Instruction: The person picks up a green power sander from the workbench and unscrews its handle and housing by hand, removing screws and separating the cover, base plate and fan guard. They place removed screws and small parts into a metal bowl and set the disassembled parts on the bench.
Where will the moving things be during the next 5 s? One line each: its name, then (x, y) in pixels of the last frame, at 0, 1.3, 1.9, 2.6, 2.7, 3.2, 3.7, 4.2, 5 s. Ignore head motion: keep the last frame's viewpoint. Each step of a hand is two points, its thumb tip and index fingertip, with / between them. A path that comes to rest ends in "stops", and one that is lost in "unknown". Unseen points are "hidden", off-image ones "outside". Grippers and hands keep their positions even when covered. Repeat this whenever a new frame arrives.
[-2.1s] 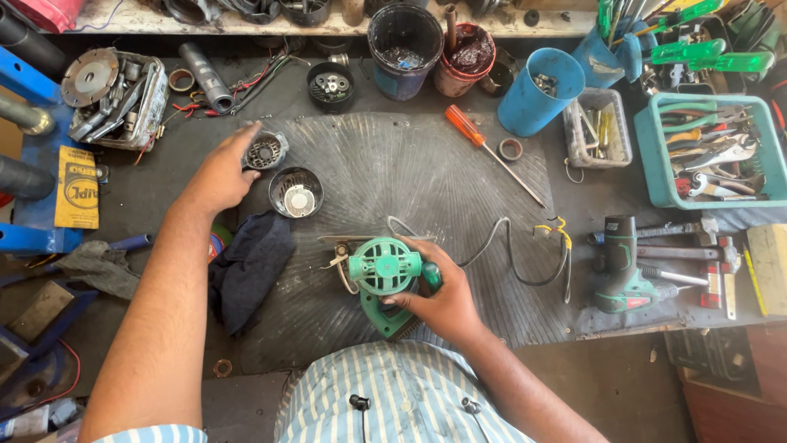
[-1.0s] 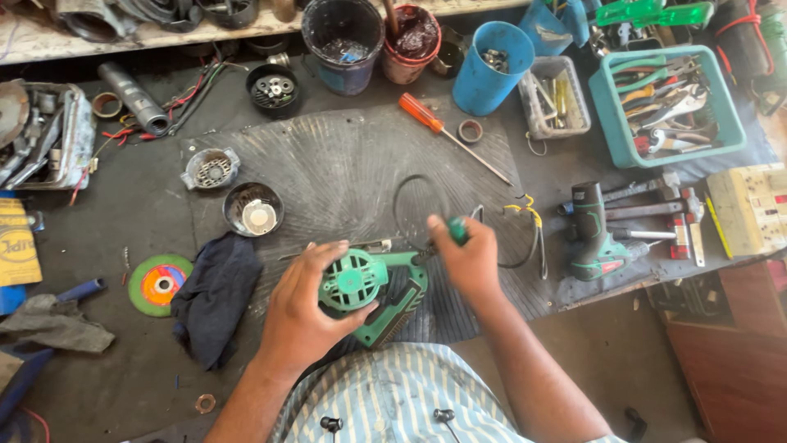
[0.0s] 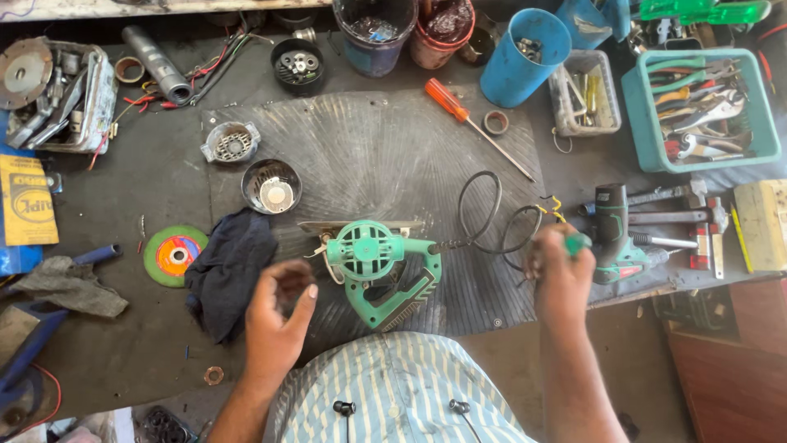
green power tool with cord: (371, 261) (371, 261) (371, 261) (373, 254) (373, 251) (379, 256) (380, 261) (382, 261) (357, 275)
green-handled screwdriver: (572, 245) (423, 309) (398, 371) (297, 314) (295, 319) (294, 314) (298, 300) (300, 315) (356, 349)
left hand: (319, 285)/(306, 259) (360, 298)/(360, 281) (376, 365)/(373, 330) (311, 318)/(301, 310) (312, 316)/(297, 319) (316, 306)/(303, 313) (294, 317)/(291, 287) (283, 333)/(287, 312) (260, 343)/(261, 334)
right hand: (551, 229)/(534, 241) (447, 306)/(426, 318) (386, 405)/(391, 356) (377, 337)/(371, 296) (380, 324)/(374, 298) (381, 319)/(380, 302) (407, 314)/(395, 298) (400, 311)/(391, 295) (332, 362)/(340, 326)

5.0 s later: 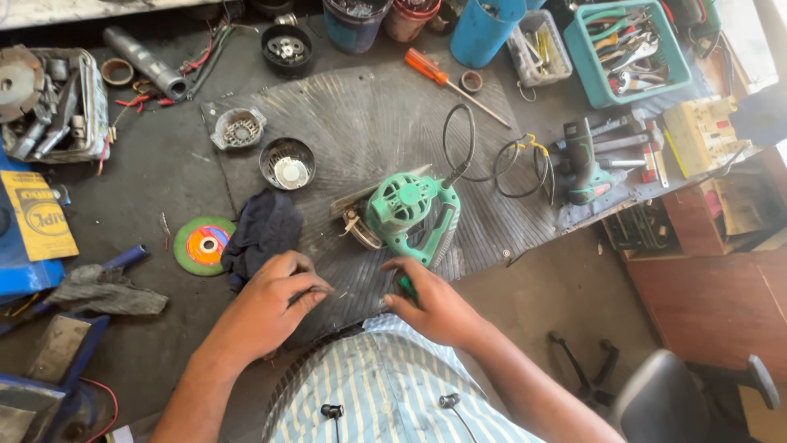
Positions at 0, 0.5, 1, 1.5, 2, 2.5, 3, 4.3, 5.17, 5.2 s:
green-handled screwdriver: (406, 287) (362, 293) (352, 299) (359, 331) (373, 304) (384, 281) (313, 272) (315, 244) (315, 238) (318, 236)
left hand: (326, 293)/(319, 290) (314, 288)/(334, 289) (321, 292)/(338, 293) (354, 331)/(373, 321) (335, 287)/(338, 283) (377, 302)/(370, 261) (310, 292)/(314, 259) (318, 256)/(291, 251) (329, 248)/(309, 226) (330, 245)/(311, 229)
right hand: (387, 302)/(385, 271) (378, 307)/(374, 275) (380, 313)/(366, 280) (366, 349)/(358, 325) (377, 324)/(387, 305) (384, 290)/(375, 284) (374, 247)/(391, 203) (374, 220)/(372, 198) stops

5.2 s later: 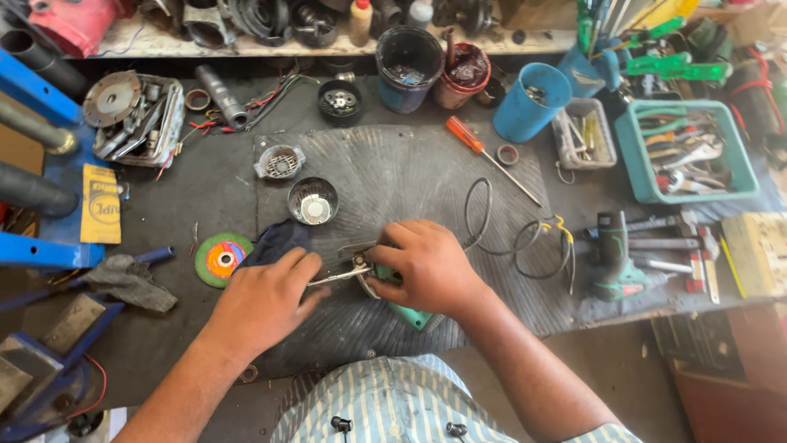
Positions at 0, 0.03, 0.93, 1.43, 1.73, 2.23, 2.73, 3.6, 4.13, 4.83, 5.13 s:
green-handled screwdriver: (314, 283) (315, 282) (334, 272) (333, 273) (319, 281) (346, 301) (348, 285) (351, 285) (341, 284) (333, 289) (291, 280)
small black brush cap: hidden hidden hidden hidden hidden (411, 240) (405, 246) (405, 251) (403, 250) (399, 253) (403, 240)
small brass-tipped carbon brush: hidden hidden hidden hidden hidden hidden hidden hidden hidden (376, 277) (327, 268)
left hand: (324, 295)/(311, 271) (325, 293)/(310, 275) (330, 277)/(320, 275) (320, 280)/(321, 271) (343, 273)/(339, 263) (376, 288)/(374, 269) (375, 279)/(376, 269) (355, 290)/(353, 279) (355, 288)/(347, 280) (369, 284)/(363, 276) (325, 271)/(321, 266)
right hand: (371, 285)/(373, 262) (372, 285)/(374, 262) (373, 282)/(371, 260) (370, 281)/(370, 259) (365, 277)/(364, 263) (407, 247)/(410, 237) (404, 253)/(407, 243) (403, 260)/(408, 249) (401, 260)/(407, 250) (401, 263)/(407, 253) (409, 246)/(406, 231)

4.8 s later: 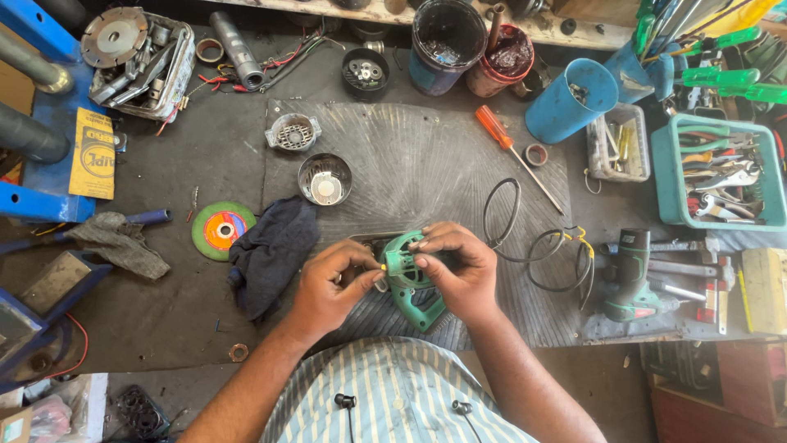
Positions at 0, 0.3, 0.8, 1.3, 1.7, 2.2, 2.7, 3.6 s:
green power tool with cord: (409, 269) (414, 272) (414, 272) (414, 272) (419, 268) (415, 269) (433, 312) (450, 299)
green-handled screwdriver: (338, 278) (294, 262) (296, 216) (324, 242) (321, 238) (318, 234) (330, 241) (426, 429)
small black brush cap: (412, 246) (418, 233) (390, 213) (360, 232) (335, 247) hidden hidden hidden
small brass-tipped carbon brush: (382, 267) (331, 252) (323, 190) (325, 187) (325, 187) (325, 187) (325, 187) hidden
left hand: (377, 277)/(372, 267) (332, 257)/(328, 251) (329, 212)/(325, 192) (366, 253)/(371, 250) (317, 211)/(316, 206) (332, 238)/(334, 215) (373, 231)/(367, 210) (459, 391)/(469, 395)
right hand: (416, 260)/(424, 250) (427, 242)/(426, 226) (394, 227)/(394, 199) (387, 275)/(395, 253) (410, 306)/(421, 225) (403, 294)/(427, 231) (431, 347)/(453, 293) (464, 400)/(483, 364)

